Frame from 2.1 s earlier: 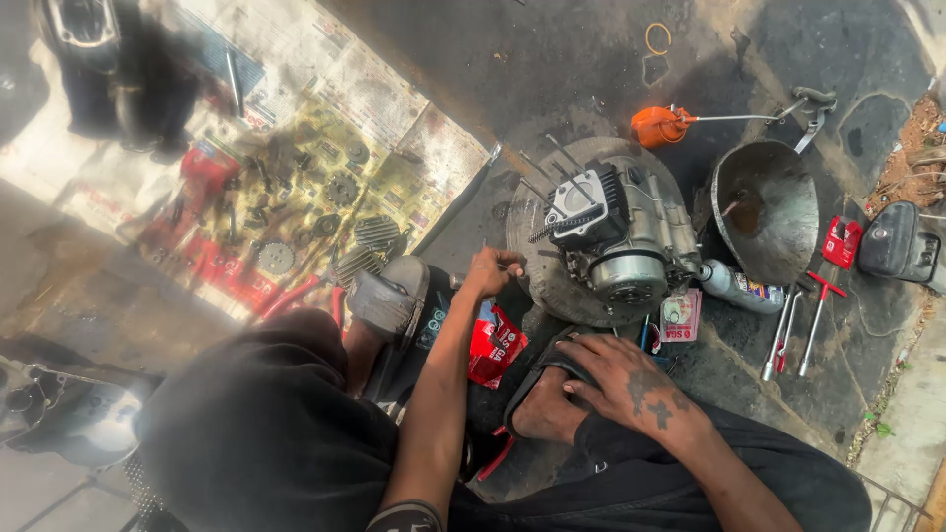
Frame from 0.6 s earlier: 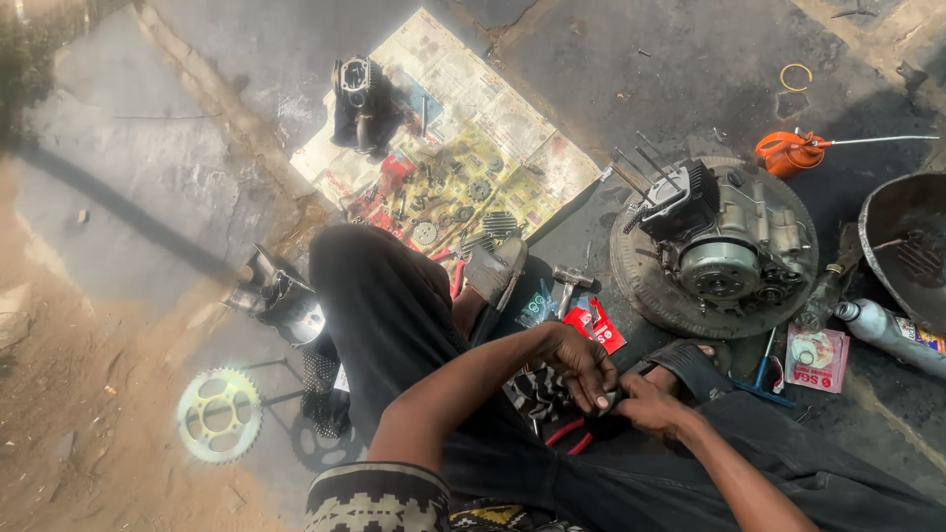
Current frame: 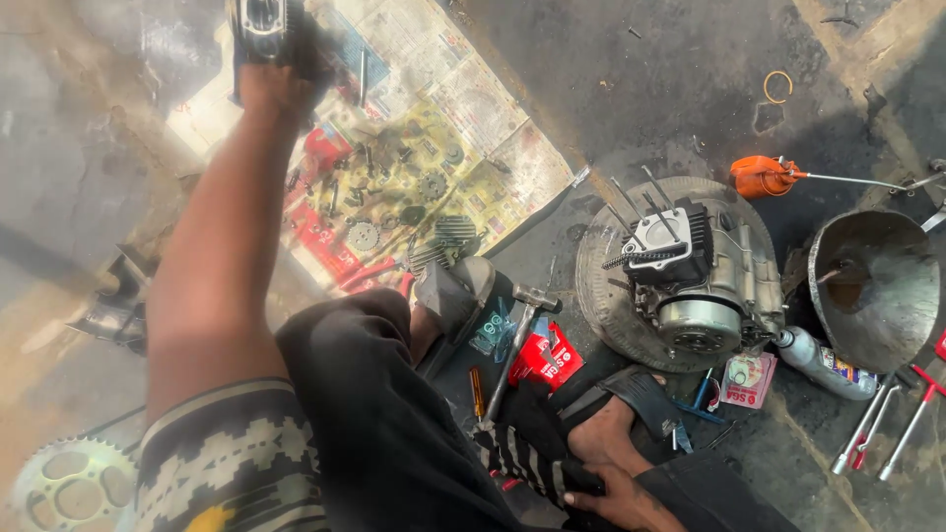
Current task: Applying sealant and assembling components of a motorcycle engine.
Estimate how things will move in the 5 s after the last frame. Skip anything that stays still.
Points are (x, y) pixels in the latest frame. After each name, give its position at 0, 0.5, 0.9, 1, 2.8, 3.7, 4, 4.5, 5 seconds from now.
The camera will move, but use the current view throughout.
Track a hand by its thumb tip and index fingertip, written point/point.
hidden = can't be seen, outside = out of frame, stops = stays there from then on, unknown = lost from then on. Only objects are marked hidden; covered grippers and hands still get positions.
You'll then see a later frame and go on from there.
red and white sealant tube: hidden hidden hidden hidden (730, 349) (620, 384) (616, 375) (610, 374) (604, 372)
black cloth with white pattern: (529, 448) (544, 472) (540, 467) (548, 462) hidden (556, 440) stops
left hand: (296, 112)/(294, 105) (273, 153)/(273, 117) (302, 171)/(295, 151) (316, 169)/(308, 148) (397, 359)/(417, 329) (619, 391)/(621, 373) (616, 376)/(613, 376) (627, 383)/(628, 367) (616, 383)/(616, 371)
right hand: (573, 517)/(566, 499) outside (568, 515)/(576, 473) (596, 468)/(606, 435) (729, 350)/(732, 354) (619, 396)/(618, 382) (644, 389)/(653, 346) (633, 385)/(631, 368) (632, 382)/(624, 374)

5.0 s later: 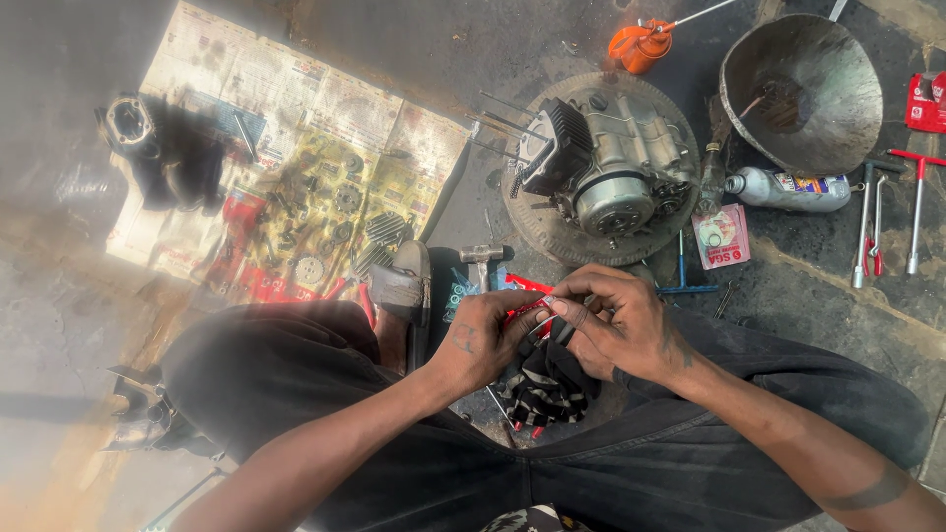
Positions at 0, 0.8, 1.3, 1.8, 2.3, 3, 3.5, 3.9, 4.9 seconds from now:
left hand: (542, 315)/(547, 305) (550, 322)/(544, 282) (549, 346)/(558, 288) (553, 347)/(553, 280) (548, 347)/(551, 280) (554, 346)/(562, 272) stops
right hand: (558, 309)/(554, 304) (572, 303)/(556, 291) (576, 325)/(563, 323) (574, 324)/(562, 321) (567, 323)/(559, 322) (578, 321)/(564, 322) (577, 324)/(562, 320) (573, 324)/(560, 325) (576, 333)/(565, 330)

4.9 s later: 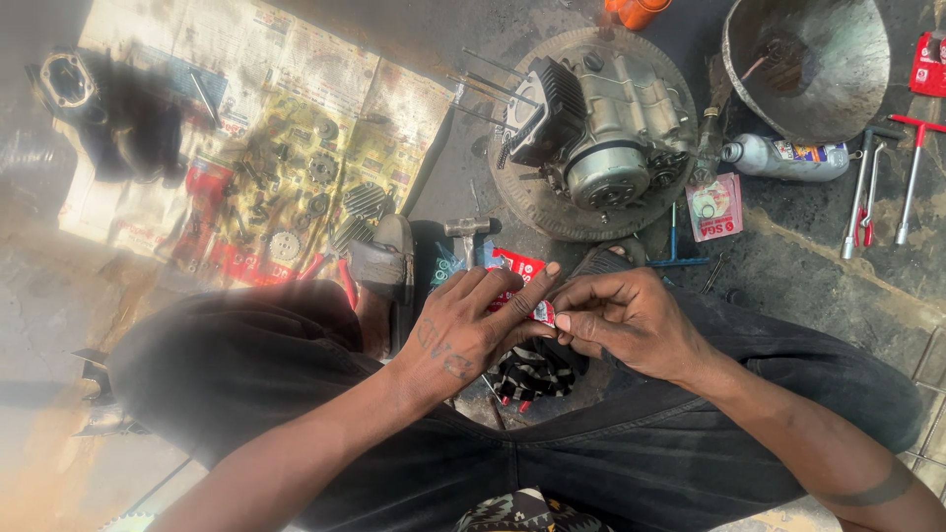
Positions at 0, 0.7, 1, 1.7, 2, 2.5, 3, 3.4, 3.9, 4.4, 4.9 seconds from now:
left hand: (543, 340)/(558, 267) (538, 344)/(556, 274) (537, 343)/(557, 275) (539, 343)/(554, 272) (528, 328)/(544, 266) (522, 329)/(543, 270) (527, 319)/(530, 283) (531, 325)/(541, 288) (526, 314)/(548, 313) (535, 315)/(565, 292) (531, 325)/(552, 321)
right hand: (569, 321)/(556, 317) (562, 326)/(559, 328) (556, 333)/(561, 326) (556, 331)/(551, 312) (558, 325)/(551, 308) (550, 314)/(556, 317) (545, 323)/(553, 294) (538, 320)/(546, 305) (537, 332)/(544, 308) (544, 323)/(552, 300) (538, 331)/(540, 311)

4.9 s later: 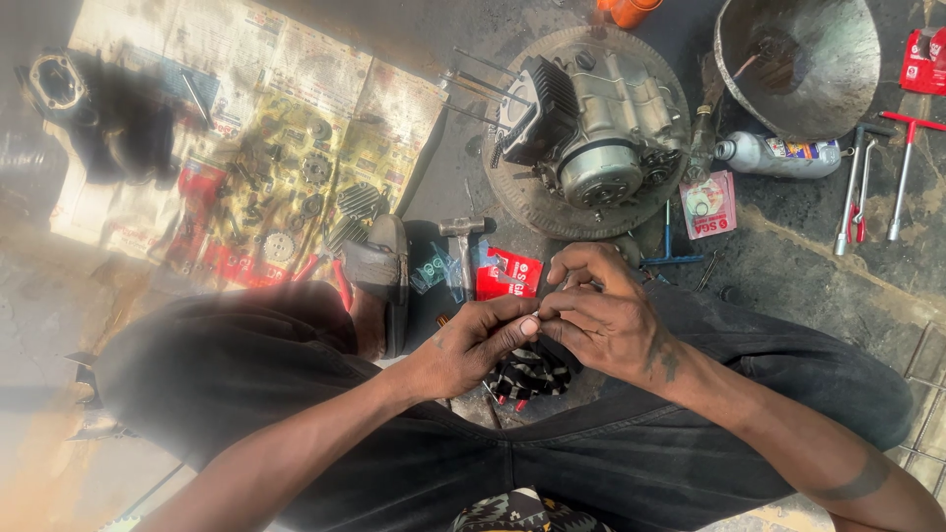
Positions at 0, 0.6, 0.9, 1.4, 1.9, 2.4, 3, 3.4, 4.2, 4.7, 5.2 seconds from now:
red and white sealant tube: (532, 315) (529, 308) (531, 307) (523, 306) (537, 317) (539, 327) (552, 333) (546, 299) (522, 306) (524, 314) (518, 315)
left hand: (534, 326)/(554, 321) (527, 307)/(546, 319) (531, 315)/(558, 309) (535, 344)/(554, 287) (542, 351)/(564, 288) (542, 359)/(566, 297) (550, 359)/(561, 308) (552, 329)/(543, 288) (529, 319)/(529, 285) (527, 329)/(513, 311) (522, 322)/(511, 301)
right hand: (540, 332)/(542, 311) (539, 330)/(541, 308) (543, 326)/(550, 301) (568, 315)/(550, 300) (559, 322)/(550, 319) (552, 331)/(550, 327) (557, 328)/(559, 331) (573, 289)/(566, 279) (537, 314)/(543, 301) (532, 331)/(534, 317) (534, 332)/(530, 316)

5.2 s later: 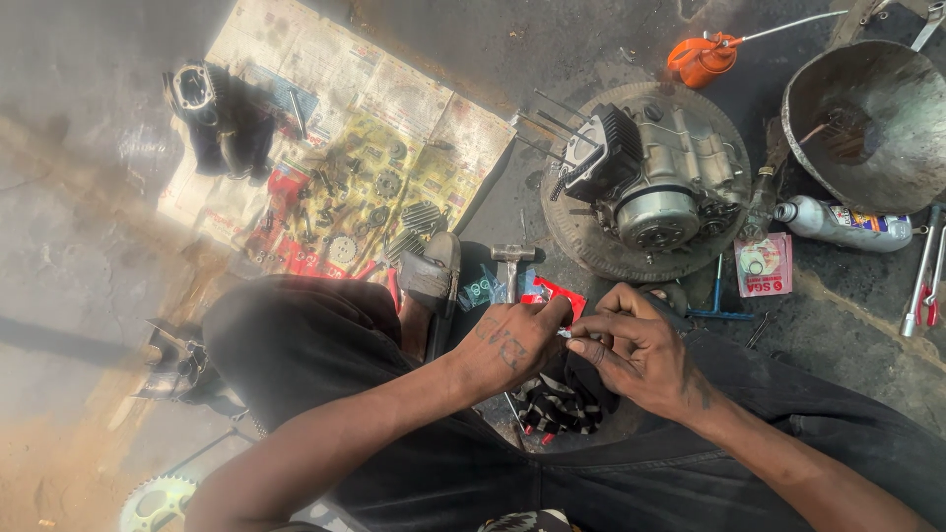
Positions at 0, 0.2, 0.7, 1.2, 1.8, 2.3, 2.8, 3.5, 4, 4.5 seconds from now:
red and white sealant tube: (563, 334) (568, 334) (568, 334) (566, 333) (583, 313) (586, 322) (595, 357) (587, 335) (588, 357) (582, 369)
left hand: (566, 341)/(558, 319) (565, 343)/(557, 326) (571, 347)/(560, 328) (572, 340)/(573, 300) (589, 338)/(583, 310) (581, 316)/(582, 305) (569, 363)/(562, 362) (589, 347)/(591, 332) (587, 363)/(596, 355) (588, 371)/(605, 358)
right hand: (576, 352)/(573, 337) (574, 355)/(577, 334) (573, 346)/(574, 331) (604, 337)/(605, 308) (608, 321)/(610, 303) (600, 326)/(598, 301) (592, 367)/(593, 355) (602, 355)/(616, 307) (601, 384)/(598, 328) (603, 389)/(597, 342)

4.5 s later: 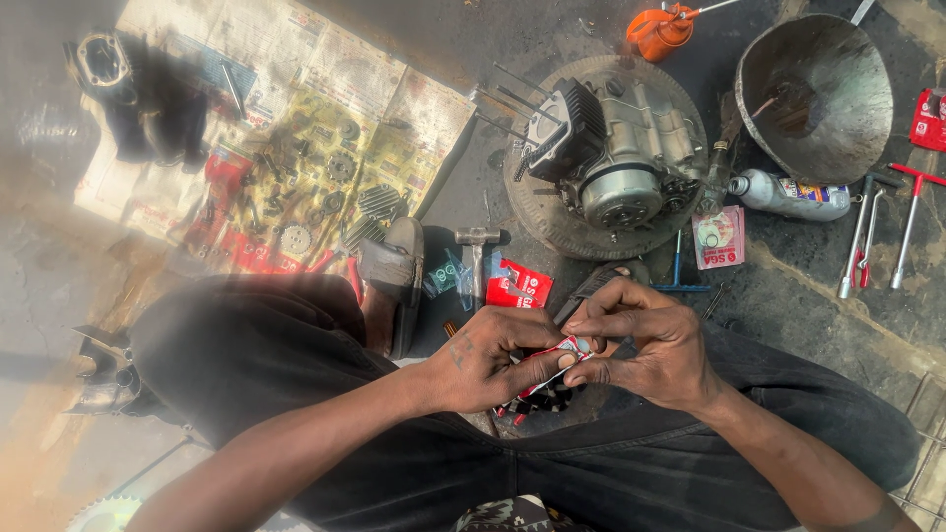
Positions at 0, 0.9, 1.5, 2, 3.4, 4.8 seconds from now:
red and white sealant tube: (556, 362) (544, 334) (542, 334) (430, 233) (341, 254) (352, 261)
left hand: (562, 365)/(579, 350) (562, 349)/(567, 350) (562, 340)/(562, 353) (441, 219)/(466, 226) (345, 251)/(375, 223) (354, 262)/(389, 231)
right hand: (578, 380)/(570, 334) (577, 361)/(576, 324) (568, 358)/(577, 331) (526, 327)/(534, 287) (519, 267)/(531, 244) (516, 247)/(531, 216)

